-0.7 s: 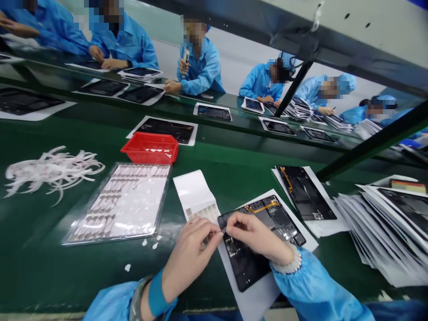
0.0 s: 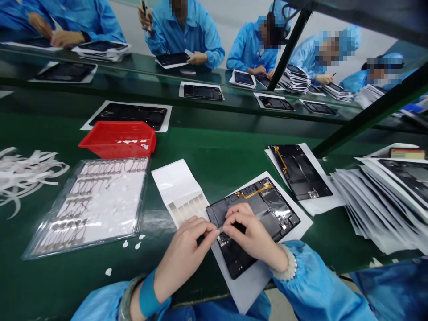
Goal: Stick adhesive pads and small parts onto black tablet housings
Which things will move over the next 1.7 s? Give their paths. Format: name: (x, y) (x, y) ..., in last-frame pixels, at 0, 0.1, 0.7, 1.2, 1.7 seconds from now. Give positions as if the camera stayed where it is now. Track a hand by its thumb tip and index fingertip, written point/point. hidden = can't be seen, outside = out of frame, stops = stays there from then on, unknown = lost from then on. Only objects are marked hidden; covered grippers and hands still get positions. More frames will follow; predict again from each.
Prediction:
left hand: (218, 230)/(215, 240) (215, 229)/(217, 227) (212, 243)/(221, 236) (213, 243)/(221, 235) (212, 251)/(223, 243)

